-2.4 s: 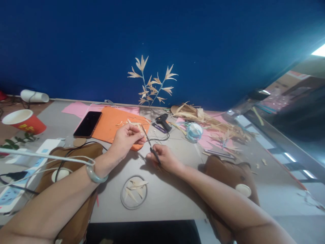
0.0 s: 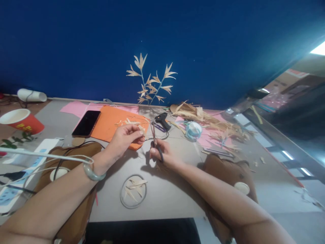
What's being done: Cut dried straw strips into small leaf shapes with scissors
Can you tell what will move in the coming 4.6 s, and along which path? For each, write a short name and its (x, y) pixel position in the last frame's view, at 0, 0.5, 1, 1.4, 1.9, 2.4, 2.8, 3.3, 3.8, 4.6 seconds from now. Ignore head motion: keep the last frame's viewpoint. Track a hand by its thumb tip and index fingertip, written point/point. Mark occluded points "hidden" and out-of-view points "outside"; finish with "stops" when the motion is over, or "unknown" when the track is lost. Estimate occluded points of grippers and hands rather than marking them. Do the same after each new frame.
black-handled scissors: (155, 142) (150, 146) (150, 146) (151, 147) (150, 146) (150, 146) (151, 145) (168, 131) stops
small pale straw strip: (142, 129) (141, 128) (140, 128) (140, 127) (143, 134) (143, 133) (142, 133) (139, 181) stops
left hand: (146, 132)/(141, 133) (145, 130)/(140, 131) (145, 130)/(139, 132) (144, 130)/(140, 132) (147, 134)/(145, 139) (146, 135)/(144, 139) (145, 134)/(144, 139) (140, 180)/(138, 184) (139, 144)/(139, 145) (129, 127)/(126, 128)
right hand: (149, 149)/(154, 150) (146, 157)/(153, 156) (145, 157)/(154, 156) (145, 154)/(155, 155) (147, 155)/(153, 156) (145, 156)/(155, 155) (145, 153)/(156, 154) (160, 134)/(163, 142) (160, 133)/(163, 140) (157, 136)/(162, 141)

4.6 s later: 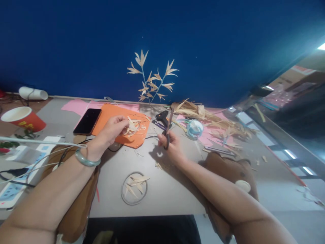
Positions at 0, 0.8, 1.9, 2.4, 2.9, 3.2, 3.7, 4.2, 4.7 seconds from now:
black-handled scissors: (168, 129) (168, 135) (170, 131) (170, 132) (170, 131) (170, 132) (170, 133) (162, 139) (166, 136)
wide pale straw strip: (129, 123) (150, 141) (153, 136) (153, 135) (153, 135) (153, 135) (153, 136) (152, 147) (151, 151)
thin straw strip: hidden (148, 169) (148, 169) (142, 179) (143, 179) (140, 187) (137, 187) hidden hidden
left hand: (130, 125)/(127, 125) (154, 141)/(150, 142) (146, 161)/(147, 164) (135, 179)/(133, 182) (138, 176)/(134, 179) (134, 186)/(130, 187) (140, 168)/(139, 171) (151, 149)/(151, 148) (150, 154)/(150, 157)
right hand: (158, 134)/(163, 139) (152, 143)/(159, 142) (156, 137)/(163, 136) (157, 137)/(163, 136) (157, 137)/(163, 136) (157, 137)/(163, 136) (155, 138)/(162, 137) (150, 151)/(155, 145) (152, 145)/(159, 140)

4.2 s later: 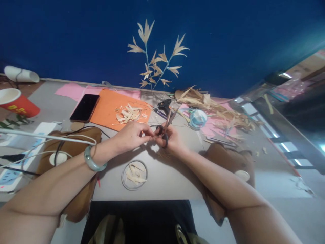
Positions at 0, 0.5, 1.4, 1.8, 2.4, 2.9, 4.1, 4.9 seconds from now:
black-handled scissors: (166, 128) (170, 125) (153, 133) stops
wide pale straw strip: (154, 136) (153, 140) (143, 113) (142, 114) (142, 113) (141, 112) (143, 118) (146, 121)
left hand: (153, 138)/(153, 137) (152, 143)/(152, 146) (146, 114)/(141, 114) (147, 116)/(141, 117) (146, 116)/(141, 117) (145, 115)/(140, 116) (147, 121)/(144, 123) (151, 123)/(146, 125)
right hand: (153, 140)/(157, 134) (155, 133)/(162, 129) (149, 143)/(155, 142) (147, 144)/(156, 143) (146, 144)/(158, 142) (148, 141)/(160, 142) stops

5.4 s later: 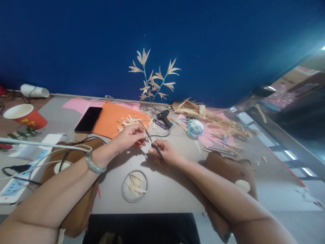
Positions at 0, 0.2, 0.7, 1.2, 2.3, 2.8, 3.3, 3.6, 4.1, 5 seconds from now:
black-handled scissors: (152, 143) (152, 143) (152, 143) (158, 137) (152, 143) (154, 141) (171, 135) (169, 134) (167, 135) (153, 143)
wide pale straw strip: (144, 131) (144, 131) (144, 131) (144, 130) (140, 124) (140, 125) (150, 140) (152, 141) (152, 146) (145, 132)
left hand: (148, 134)/(145, 136) (148, 135)/(145, 136) (148, 135)/(145, 136) (148, 133)/(142, 133) (145, 128)/(139, 129) (145, 128)/(140, 130) (154, 139)/(148, 140) (152, 141)/(151, 137) (152, 146)/(151, 148) (148, 132)/(145, 136)
right hand: (147, 150)/(158, 152) (146, 151)/(157, 153) (147, 149)/(158, 153) (152, 145)/(158, 146) (147, 152)/(158, 152) (148, 147)/(159, 149) (154, 142)/(161, 139) (153, 144)/(159, 141) (153, 144)/(159, 141) (147, 152)/(157, 152)

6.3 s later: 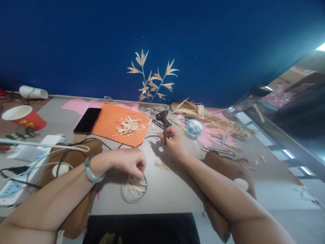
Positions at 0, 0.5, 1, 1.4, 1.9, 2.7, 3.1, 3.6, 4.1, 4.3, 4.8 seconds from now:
black-handled scissors: (165, 129) (165, 128) (155, 114) (150, 115) (148, 120) (160, 115) (162, 123) (161, 125) (160, 123) (154, 130) (149, 136)
pale straw strip: (153, 127) (153, 127) (152, 126) (150, 126) (149, 126) (149, 128) (148, 134) (147, 137) (146, 136) (141, 126) (139, 124)
left hand: (140, 178)/(138, 178) (143, 143)/(143, 142) (140, 142)/(141, 143) (141, 143)/(141, 143) (139, 140)/(140, 142) (141, 135)/(143, 133) (149, 138)/(146, 133) (148, 140)/(146, 136) (147, 136)/(144, 135) (142, 127)/(139, 129) (140, 125)/(139, 125)
right hand: (157, 132)/(166, 136) (159, 135)/(162, 134) (156, 120)/(158, 119) (151, 118)/(153, 117) (146, 126)/(150, 123) (150, 124)/(155, 123) (148, 132)/(154, 131) (147, 135)/(155, 132) (148, 133)/(155, 131) (147, 139)/(156, 136) (143, 146)/(152, 145)

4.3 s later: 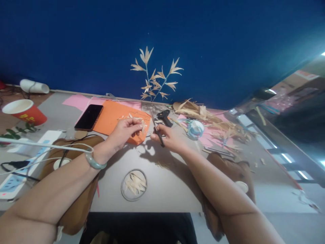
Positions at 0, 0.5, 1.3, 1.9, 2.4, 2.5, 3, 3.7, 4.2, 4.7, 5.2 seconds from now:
black-handled scissors: (156, 129) (150, 135) (150, 135) (152, 132) (170, 123) (171, 124) (170, 127) (165, 126) (149, 134) stops
pale straw strip: (143, 125) (142, 123) (141, 123) (141, 122) (150, 133) (151, 134) (151, 137) (150, 135) (143, 127) stops
left hand: (145, 126)/(141, 127) (143, 124)/(141, 124) (143, 124)/(141, 124) (144, 124)/(140, 122) (150, 132)/(148, 133) (151, 135)/(150, 137) (151, 138)/(153, 137) (151, 136)/(148, 139) (146, 124)/(141, 127) stops
right hand: (149, 137)/(158, 135) (145, 145)/(154, 144) (145, 143)/(155, 145) (146, 140)/(155, 141) (152, 133)/(158, 128) (153, 135)/(158, 128) (153, 137)/(159, 129) (151, 134)/(157, 130) (142, 141)/(149, 143) stops

